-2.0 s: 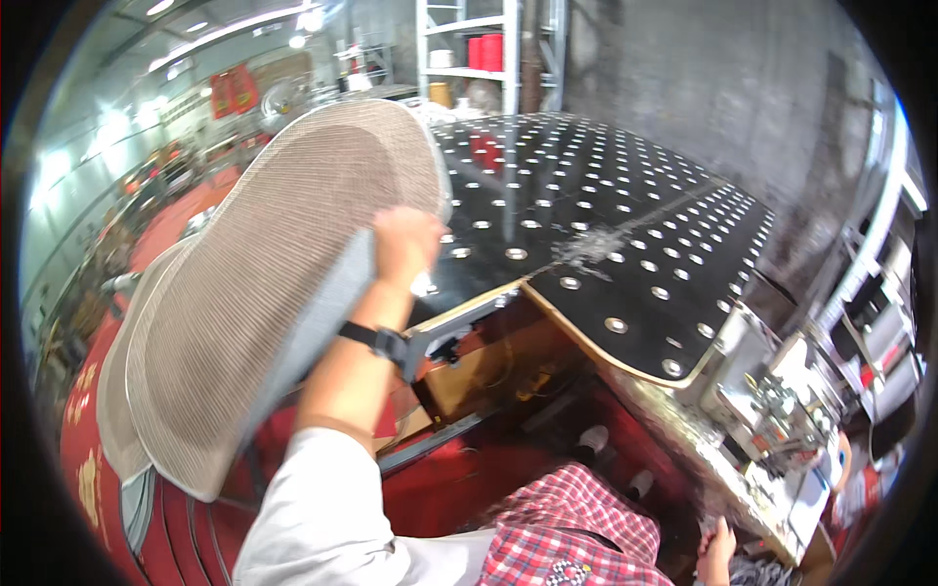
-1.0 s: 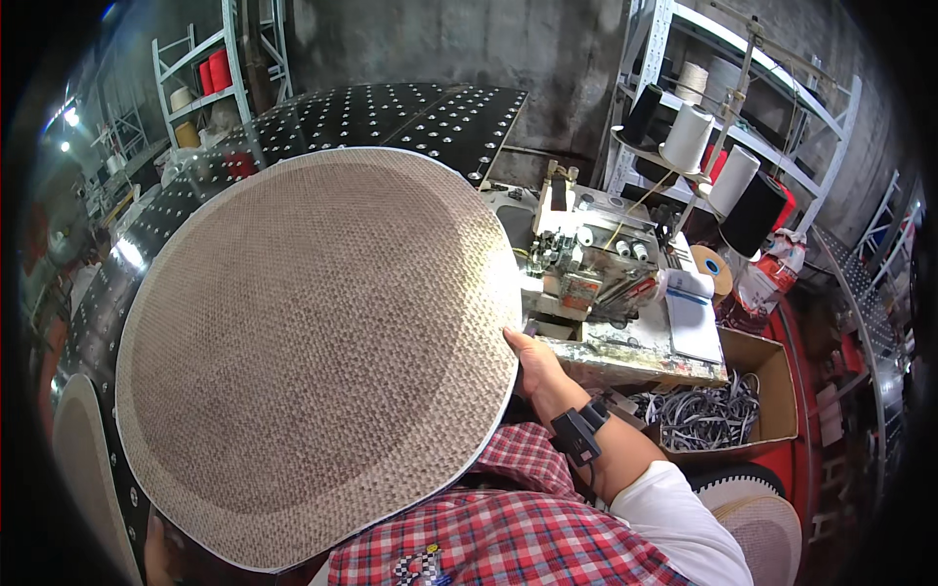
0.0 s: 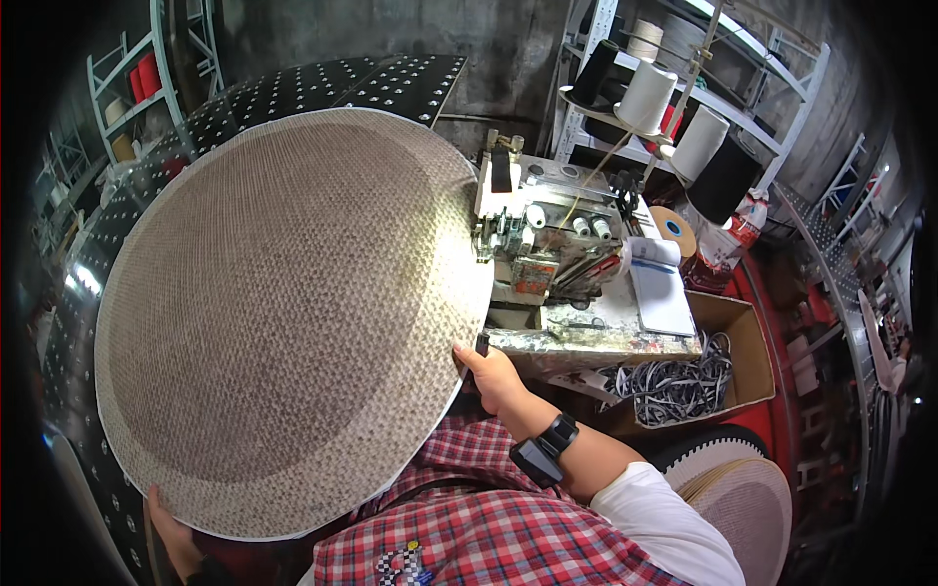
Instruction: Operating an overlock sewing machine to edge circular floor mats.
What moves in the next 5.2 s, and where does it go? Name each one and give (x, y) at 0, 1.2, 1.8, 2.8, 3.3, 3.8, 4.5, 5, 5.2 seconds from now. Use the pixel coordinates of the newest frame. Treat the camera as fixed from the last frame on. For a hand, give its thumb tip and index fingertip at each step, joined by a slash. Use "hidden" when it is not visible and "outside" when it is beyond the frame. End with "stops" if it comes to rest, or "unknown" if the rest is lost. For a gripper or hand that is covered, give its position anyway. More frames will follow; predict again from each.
small dark thread snips: (482, 346) (483, 351) (551, 305) (525, 425) (522, 442) (525, 421) (513, 417) (502, 414) (498, 412)
grey strip of mat trimming: hidden (506, 294) (516, 306) (511, 378) (479, 390) (480, 424) (468, 410) (510, 360) (515, 360)
left hand: (149, 486)/(161, 476) (161, 479)/(169, 467) (173, 482)/(179, 466) (176, 487)/(182, 471) (170, 486)/(177, 470) (173, 491)/(178, 470) (162, 485)/(169, 466) (185, 498)/(189, 473) (168, 475)/(172, 457)
right hand: (457, 347)/(451, 351) (459, 348)/(459, 363) (526, 310)/(537, 309) (530, 438)/(529, 423) (527, 454)/(524, 438) (533, 434)/(536, 421) (471, 347)/(459, 329) (494, 409)/(492, 399) (497, 419)/(499, 408)

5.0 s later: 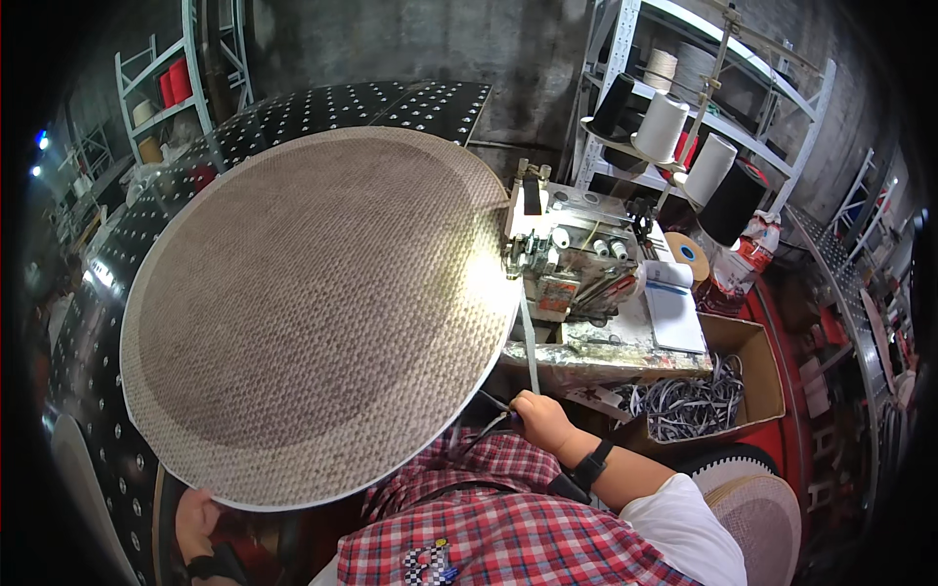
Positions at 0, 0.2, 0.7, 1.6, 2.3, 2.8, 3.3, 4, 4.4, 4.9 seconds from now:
round brown woven mat: (311, 303) (312, 299) (311, 302) (312, 306) (274, 305) (301, 302) (307, 311) (285, 321) (233, 341) (219, 338)
small dark thread snips: (522, 425) (518, 423) (522, 432) (508, 354) hidden hidden (520, 436) (506, 454) hidden hidden
grey strip of mat trimming: (532, 374) (536, 374) (556, 393) (490, 414) (526, 374) (526, 395) (501, 416) (460, 464) (472, 443) (488, 415)
left hand: (204, 489)/(210, 467) (188, 465)/(194, 449) (187, 467)/(196, 454) (236, 483)/(238, 471) (228, 463)/(239, 455) (204, 470)/(213, 456) (275, 509)/(278, 497) (207, 484)/(214, 475) (286, 507)/(300, 507) (192, 474)/(199, 464)
right hand: (515, 419)/(514, 410) (517, 429)/(520, 419) (522, 444)/(522, 428) (518, 374)/(513, 366) (522, 407)/(521, 398) (520, 445)/(516, 430) (525, 444)/(519, 432) (509, 456)/(505, 448) (468, 389)/(461, 367) (481, 448)/(483, 438)

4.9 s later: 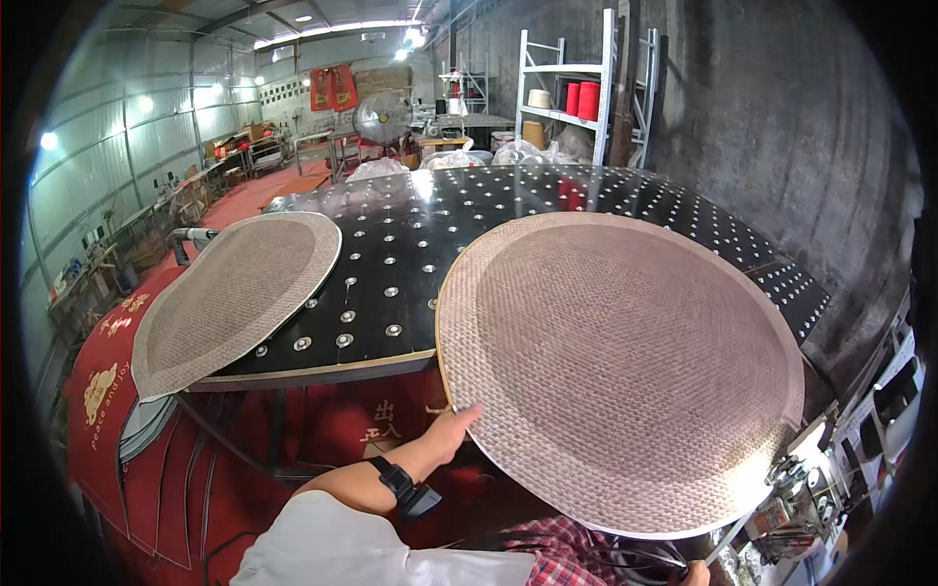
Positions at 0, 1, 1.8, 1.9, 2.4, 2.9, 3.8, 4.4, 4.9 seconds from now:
round brown woven mat: (623, 359) (620, 372) (579, 381) (571, 381) (534, 385) (486, 386) (446, 389) (448, 382) (480, 367)
small dark thread snips: hidden hidden (589, 563) (563, 569) (516, 552) (515, 533) (524, 519) hidden outside
grey strip of mat trimming: (711, 554) (627, 571) (584, 555) (547, 557) (484, 550) (429, 527) (403, 515) hidden hidden
left hand: (479, 408)/(486, 406) (447, 419)/(457, 415) (415, 427)/(431, 421) (410, 432)/(427, 425) (419, 461)/(424, 476) (416, 479)/(417, 489) (415, 467)/(417, 475) (345, 483)/(346, 488) (543, 489)/(549, 485)
right hand: (679, 572)/(687, 566) outside/(626, 578) (595, 568)/(601, 564) (567, 576)/(574, 568) (487, 546)/(516, 541) (501, 513)/(513, 507) (510, 501)/(519, 496) unknown

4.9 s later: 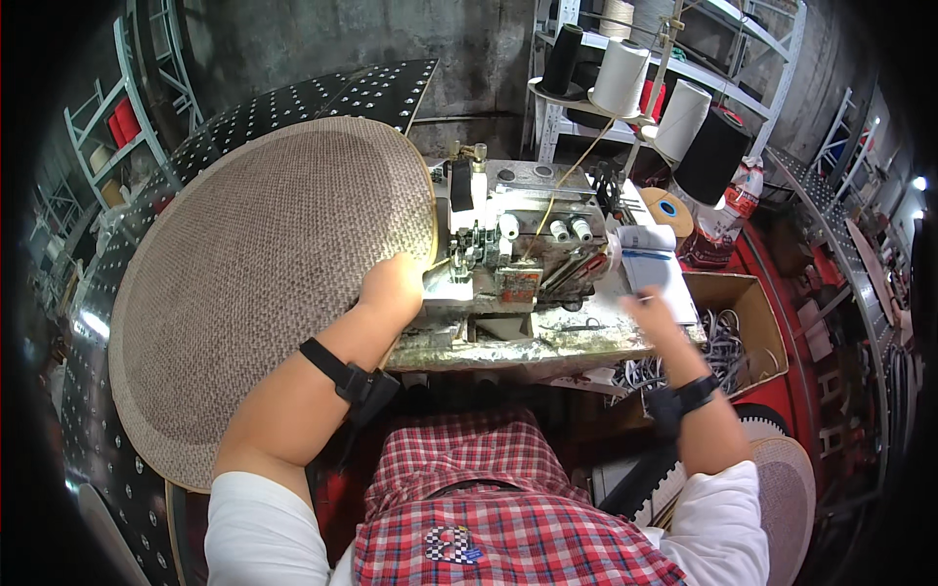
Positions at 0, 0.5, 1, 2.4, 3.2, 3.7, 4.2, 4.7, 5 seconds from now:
round brown woven mat: (271, 286) (276, 264) (285, 257) (221, 286) (309, 395) (769, 369) (744, 557) (755, 539) hidden
small dark thread snips: (642, 297) (422, 267) (426, 269) (381, 248) (478, 230) hidden outside outside (625, 542)
left hand: (411, 280)/(409, 277) (405, 264)/(407, 254) (410, 263)/(413, 250) (296, 283)/(303, 268) (163, 431)/(166, 429) unknown
right hand: (626, 303)/(636, 299) (433, 246)/(416, 276) (441, 253)/(418, 272) (358, 252)/(362, 259) (471, 255)/(496, 221) (826, 544)/(825, 548) outside outside unknown

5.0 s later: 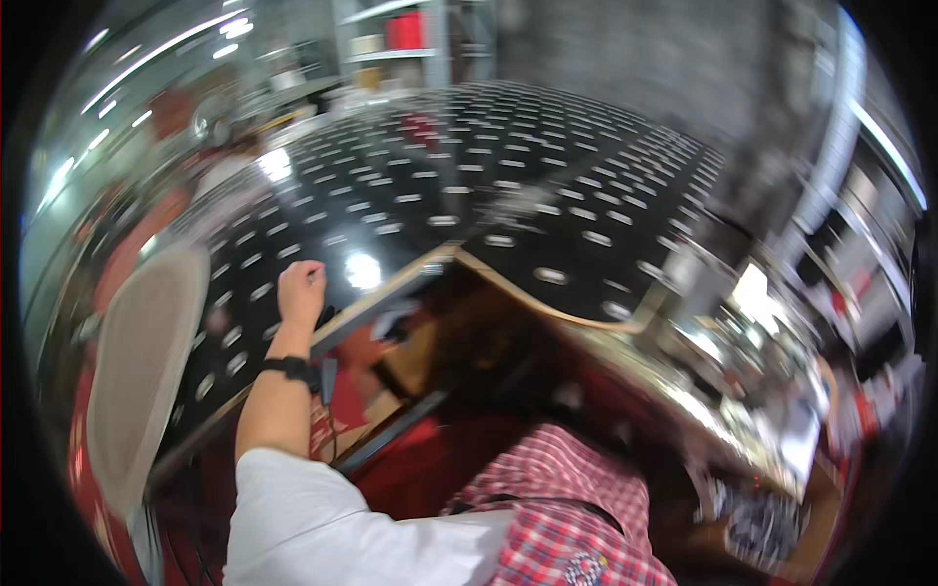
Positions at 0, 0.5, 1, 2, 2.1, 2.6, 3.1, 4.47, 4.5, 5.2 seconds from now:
round brown woven mat: (144, 366) (112, 364) (169, 321) (581, 287) (572, 291) (591, 289) (565, 305) (404, 353) (404, 353) (342, 360)
small dark thread snips: outside (730, 421) (697, 449) (678, 367) (680, 373) (699, 383) (654, 432) (550, 468) (554, 465) (462, 490)
left hand: (320, 271)/(317, 269) (133, 404)/(128, 402) (328, 228)/(324, 236) (215, 365)/(222, 378) (244, 375)/(271, 394) (270, 356)/(285, 357) (253, 351)/(275, 349) (270, 435)/(289, 429) (258, 423)/(278, 415) (263, 456)/(277, 448)

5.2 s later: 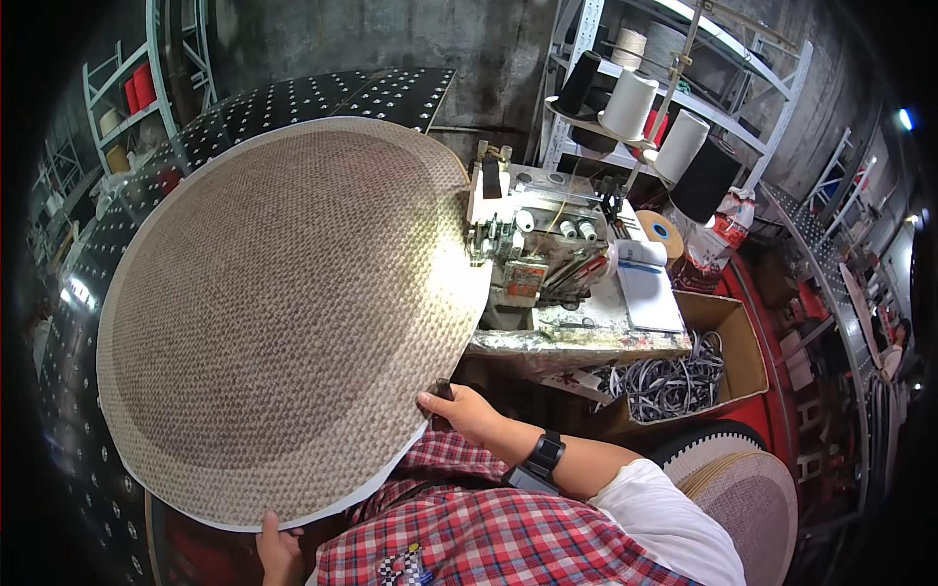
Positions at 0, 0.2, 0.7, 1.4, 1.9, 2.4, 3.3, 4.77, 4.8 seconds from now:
round brown woven mat: (286, 311) (270, 326) (238, 358) (223, 392) (206, 410) (189, 443) (167, 457) (121, 525) (119, 529)
small dark thread snips: (443, 390) (445, 385) (436, 412) (445, 425) (477, 560) outside outside outside outside
grey strip of mat trimming: hidden (477, 324) (477, 324) (457, 382) (449, 465) (474, 508) (496, 537) outside outside
left hand: (267, 515)/(271, 501) (224, 524)/(230, 505) (214, 549)/(218, 537) (209, 576)/(211, 559) (155, 574)/(163, 560) outside unknown
right hand: (421, 395)/(417, 399) (424, 389)/(417, 392) (410, 416)/(408, 419) (426, 440)/(439, 426) (450, 553)/(464, 564) outside outside outside outside

